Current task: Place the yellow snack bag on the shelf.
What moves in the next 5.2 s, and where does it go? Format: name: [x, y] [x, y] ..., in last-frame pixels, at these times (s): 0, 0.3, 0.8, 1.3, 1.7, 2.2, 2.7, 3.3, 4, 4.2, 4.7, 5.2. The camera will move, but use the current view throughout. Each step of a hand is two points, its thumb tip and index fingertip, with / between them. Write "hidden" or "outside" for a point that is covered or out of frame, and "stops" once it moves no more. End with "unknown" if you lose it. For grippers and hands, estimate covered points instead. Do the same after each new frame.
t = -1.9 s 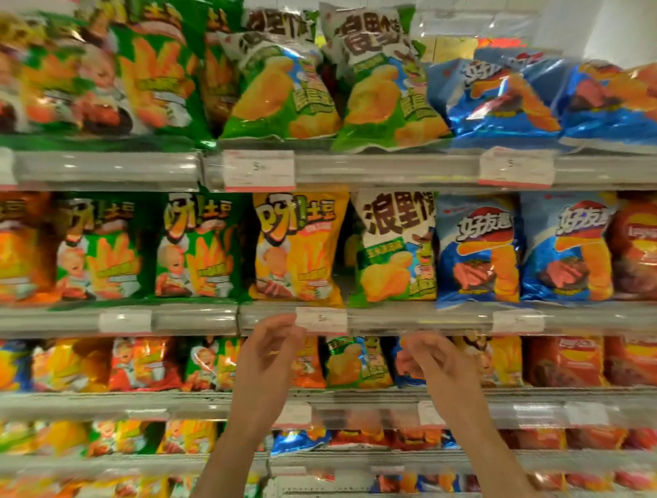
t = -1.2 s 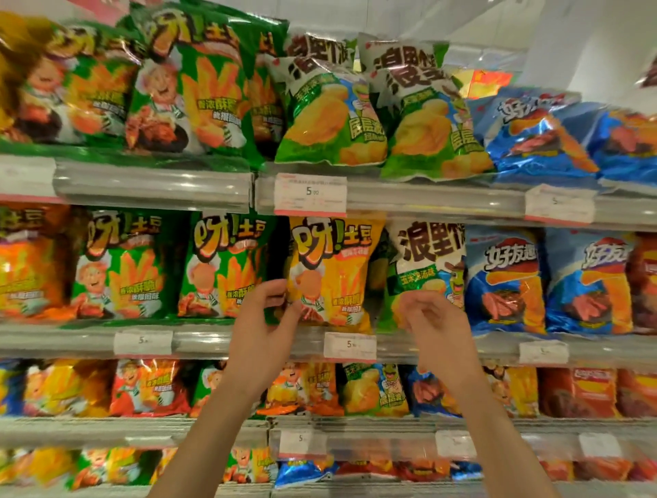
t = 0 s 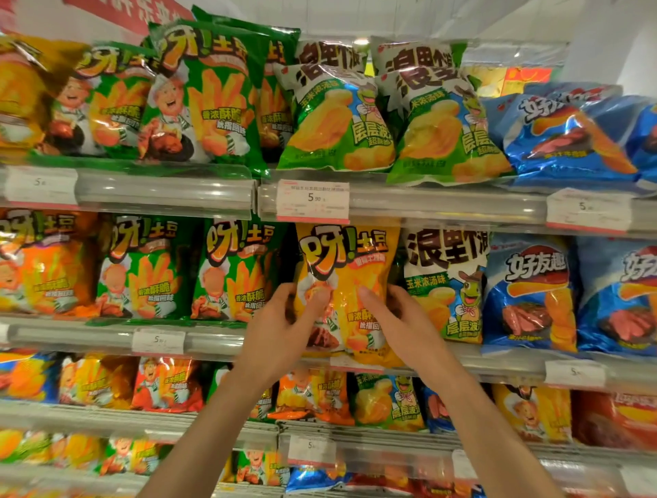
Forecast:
yellow potato stick bag: [346, 291] [321, 310] [190, 342] outside outside outside outside outside outside outside outside outside
left hand: [323, 291]/[316, 294] [293, 324]/[291, 318] [146, 367]/[152, 360] outside outside outside outside outside outside outside outside outside
right hand: [363, 286]/[365, 284] [342, 322]/[347, 310] [203, 362]/[225, 343] outside/[4, 332] outside outside outside outside outside outside outside outside

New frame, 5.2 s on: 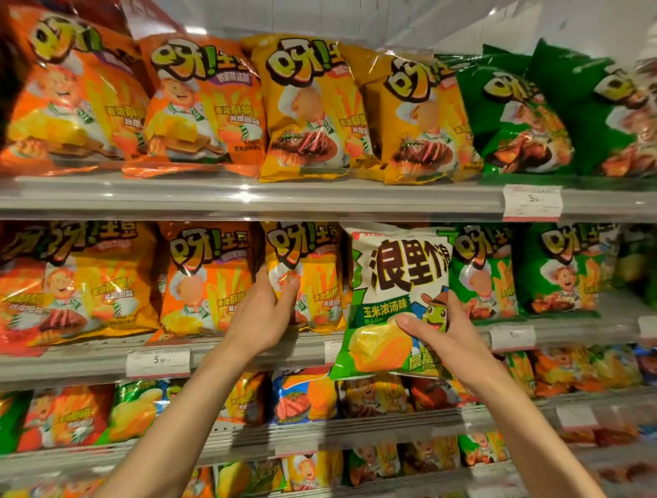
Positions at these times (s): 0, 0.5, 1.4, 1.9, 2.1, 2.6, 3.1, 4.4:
green and white corn chip bag: [395, 303] [390, 317] [528, 391] outside outside outside outside outside
left hand: [296, 277]/[282, 265] [285, 285]/[252, 255] [369, 382]/[366, 369] [557, 337]/[549, 324] [577, 309]/[567, 301] [599, 279]/[561, 247] [599, 278]/[551, 245] [549, 354]/[525, 341]
right hand: [401, 317]/[422, 281] [388, 328]/[425, 292] [505, 409]/[519, 382] outside outside outside [654, 267]/[646, 254] [623, 348]/[620, 346]

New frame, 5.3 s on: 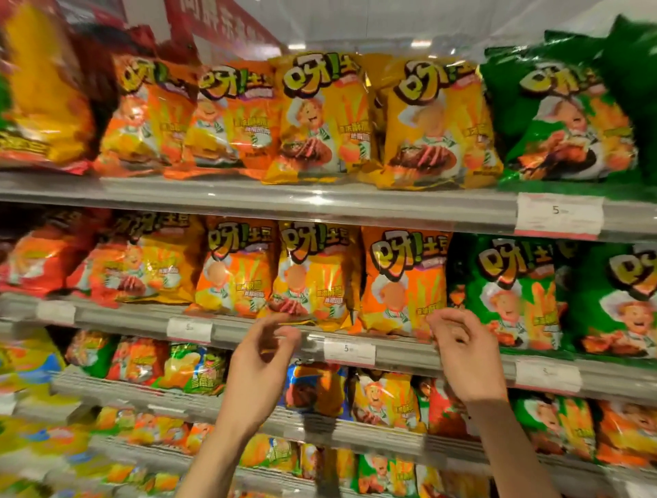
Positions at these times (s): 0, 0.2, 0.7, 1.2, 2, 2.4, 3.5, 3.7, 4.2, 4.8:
orange potato stick bag: [403, 282] [403, 282] [401, 283] [398, 283] [253, 313] [175, 287] [178, 288] [148, 279] [141, 258] [150, 255]
yellow potato stick bag: [159, 257] [159, 257] [159, 257] [159, 257] [159, 257] [159, 257] [95, 256] [52, 261] [40, 272] [52, 272]
left hand: [295, 333]/[295, 320] [332, 306]/[329, 293] [382, 282]/[367, 256] [374, 271]/[364, 255] [213, 305]/[220, 284] [119, 269]/[110, 256] [64, 247]/[69, 237] [10, 255]/[19, 245] outside/[5, 257] [10, 273]/[15, 258]
right hand: [431, 317]/[429, 316] [447, 299]/[450, 292] [415, 286]/[441, 273] [421, 266]/[429, 262] [265, 325]/[274, 319] [162, 283]/[204, 280] [164, 279]/[222, 269] [145, 266]/[197, 255] [142, 248]/[182, 234] [142, 269]/[173, 246]

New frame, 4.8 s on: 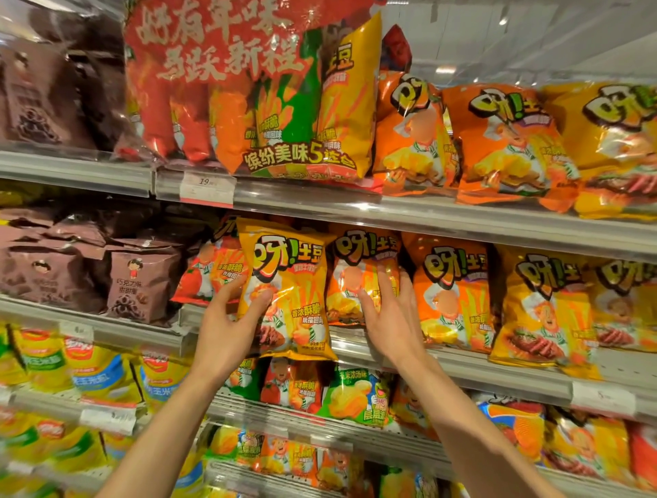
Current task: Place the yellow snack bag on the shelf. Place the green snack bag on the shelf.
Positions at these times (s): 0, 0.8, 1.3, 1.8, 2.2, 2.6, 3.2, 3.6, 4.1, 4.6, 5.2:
yellow potato stick bag: [287, 290] [378, 328] [552, 337] outside [650, 322] [654, 323] [656, 312] stops
left hand: [267, 290]/[246, 272] [360, 340]/[344, 312] [508, 324]/[504, 315] [591, 331]/[551, 285] [601, 338]/[555, 285] [603, 338]/[548, 287] [570, 361]/[547, 339] [474, 434]/[475, 428] [282, 424]/[292, 415] [248, 388]/[248, 383] [238, 375]/[219, 353]
right hand: [363, 291]/[382, 267] [405, 339]/[399, 327] [623, 349]/[590, 330] outside outside [653, 342]/outside outside [589, 465]/[583, 467] [386, 444]/[382, 448] [310, 396]/[314, 393] [302, 385]/[321, 371]

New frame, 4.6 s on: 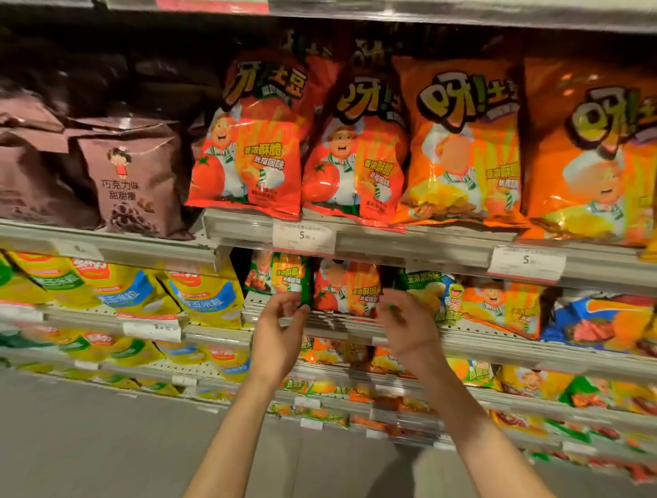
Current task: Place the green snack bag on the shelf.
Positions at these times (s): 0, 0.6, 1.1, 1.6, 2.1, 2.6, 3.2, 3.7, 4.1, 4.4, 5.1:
green potato stick bag: [279, 277] [285, 279] [288, 281] [296, 281] [305, 306] [358, 340] [535, 393] outside outside outside outside
left hand: [306, 302]/[304, 296] [285, 285]/[256, 262] [273, 281]/[253, 270] [275, 268]/[260, 267] [286, 331]/[268, 320] [343, 348]/[336, 328] [538, 394]/[509, 381] outside outside outside outside
right hand: [378, 305]/[379, 300] [361, 291]/[379, 274] [328, 304]/[331, 290] [331, 303]/[334, 286] [318, 301]/[317, 303] [376, 351]/[374, 348] [571, 392]/[556, 382] outside outside outside outside

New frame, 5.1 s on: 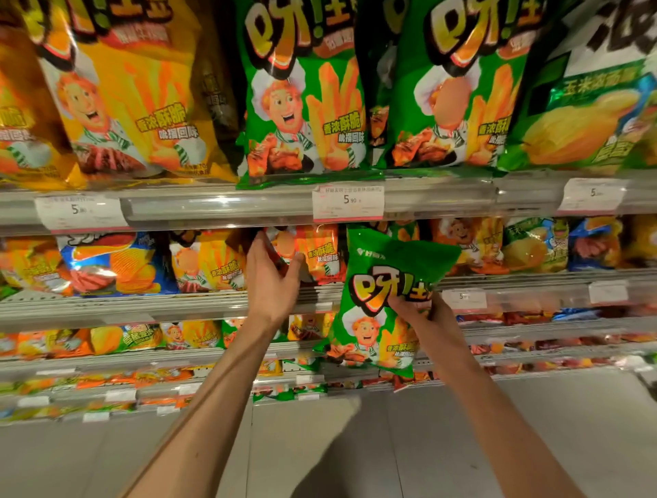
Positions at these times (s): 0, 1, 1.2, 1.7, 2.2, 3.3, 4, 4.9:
green potato stick bag: [388, 301] [371, 293] [348, 280] [327, 268] [313, 252] [318, 251] [318, 251] hidden
red tomato potato stick bag: [306, 255] [254, 271] [220, 279] [226, 279] [216, 277] [241, 315] outside outside
left hand: [300, 253]/[260, 233] [254, 266]/[217, 255] [213, 282]/[180, 269] [222, 279]/[190, 266] [205, 280]/[173, 267] [219, 346]/[196, 325] outside outside
right hand: [393, 299]/[399, 293] [380, 272]/[389, 279] [349, 251]/[369, 251] [320, 273]/[334, 258] [313, 250]/[327, 240] [248, 335]/[255, 315] [13, 378]/[3, 339] outside

